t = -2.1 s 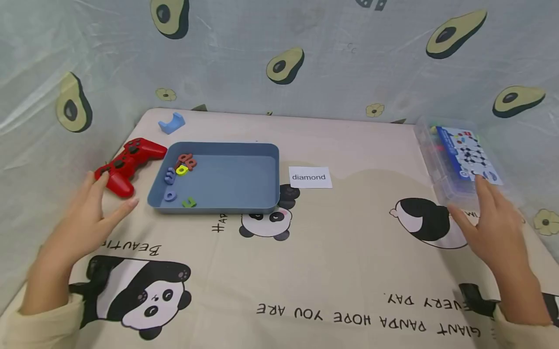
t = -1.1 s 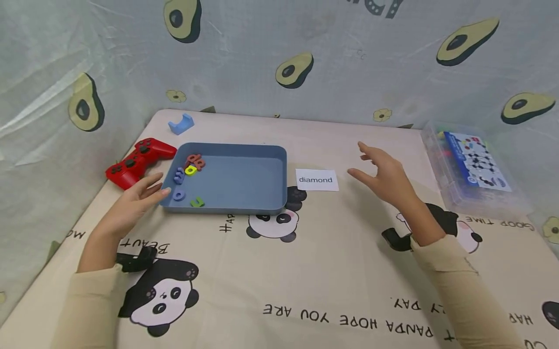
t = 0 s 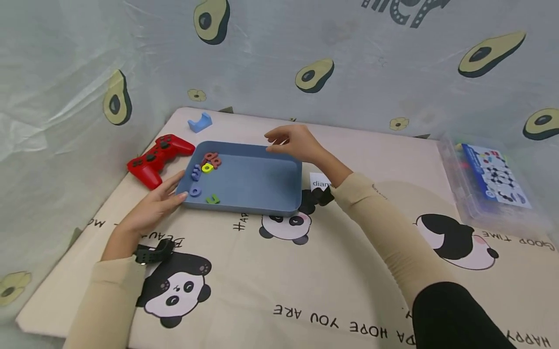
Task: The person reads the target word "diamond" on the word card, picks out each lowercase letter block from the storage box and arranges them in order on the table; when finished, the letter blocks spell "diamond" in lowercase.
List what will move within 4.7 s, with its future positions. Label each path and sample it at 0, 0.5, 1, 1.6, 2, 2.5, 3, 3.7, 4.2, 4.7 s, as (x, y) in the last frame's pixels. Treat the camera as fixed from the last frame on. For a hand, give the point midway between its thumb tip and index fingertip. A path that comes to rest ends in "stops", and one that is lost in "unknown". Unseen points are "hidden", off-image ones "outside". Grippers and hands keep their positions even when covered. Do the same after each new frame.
red lowercase letter d: (216, 162) (216, 162) (216, 162) (216, 162) (218, 166) (222, 169) (224, 172) (244, 148) (306, 178) (317, 204)
right hand: (263, 144) (238, 150) (219, 158) (210, 165) (212, 169) (216, 170) (219, 174) (240, 152) (303, 180) (315, 207)

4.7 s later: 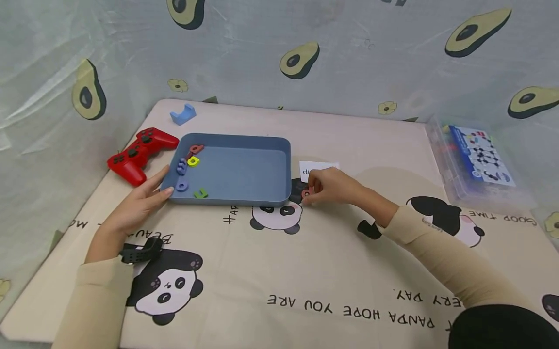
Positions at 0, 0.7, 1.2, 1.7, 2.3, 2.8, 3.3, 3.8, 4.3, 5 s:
red lowercase letter i: (190, 154) (190, 154) (190, 154) (190, 154) (190, 154) (190, 154) (192, 156) (194, 157) (195, 159) (202, 163)
right hand: (304, 197) (296, 201) (295, 193) (274, 185) (214, 158) (192, 150) (192, 155) (190, 158) (192, 162) (193, 169)

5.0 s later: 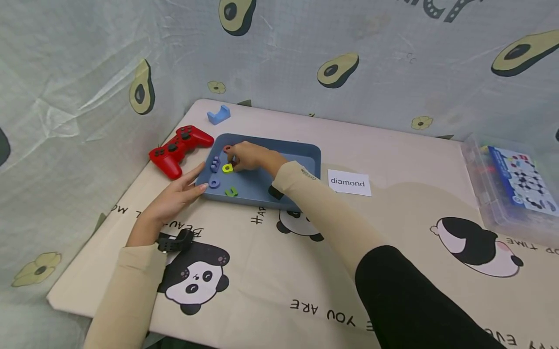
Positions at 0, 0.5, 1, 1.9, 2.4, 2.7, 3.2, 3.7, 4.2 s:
red lowercase letter i: (234, 163) (236, 165) (245, 164) (336, 197) (338, 204) (336, 204) (335, 203) hidden hidden
right hand: (226, 168) (231, 169) (240, 170) (329, 199) (336, 208) (333, 208) (333, 207) (330, 201) (304, 192)

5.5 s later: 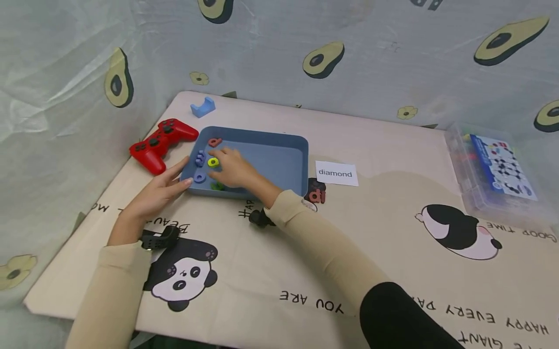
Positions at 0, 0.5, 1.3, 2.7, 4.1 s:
yellow lowercase letter a: (213, 162) (212, 164) (229, 173) (335, 181) (331, 196)
right hand: (205, 163) (208, 166) (225, 172) (333, 183) (329, 199)

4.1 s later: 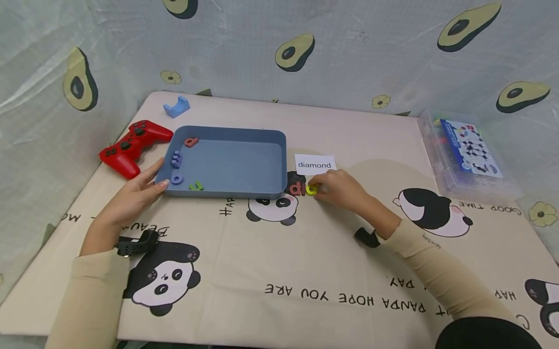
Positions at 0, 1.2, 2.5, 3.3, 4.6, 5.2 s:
blue lowercase letter m: (176, 159) (176, 159) (176, 159) (174, 159) (227, 146) (309, 165)
right hand: (309, 192) (229, 167) (171, 159) (169, 161) (223, 149) (305, 169)

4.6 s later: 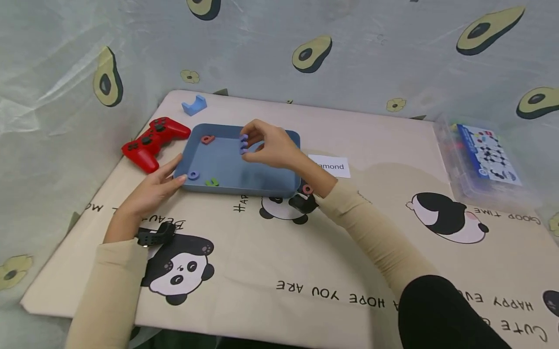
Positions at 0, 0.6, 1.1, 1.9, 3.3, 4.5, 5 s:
blue lowercase letter m: (244, 144) (323, 165) (343, 177) (347, 183) (341, 189) stops
right hand: (239, 147) (319, 169) (336, 178) (337, 178) (337, 190) (334, 190) (315, 178)

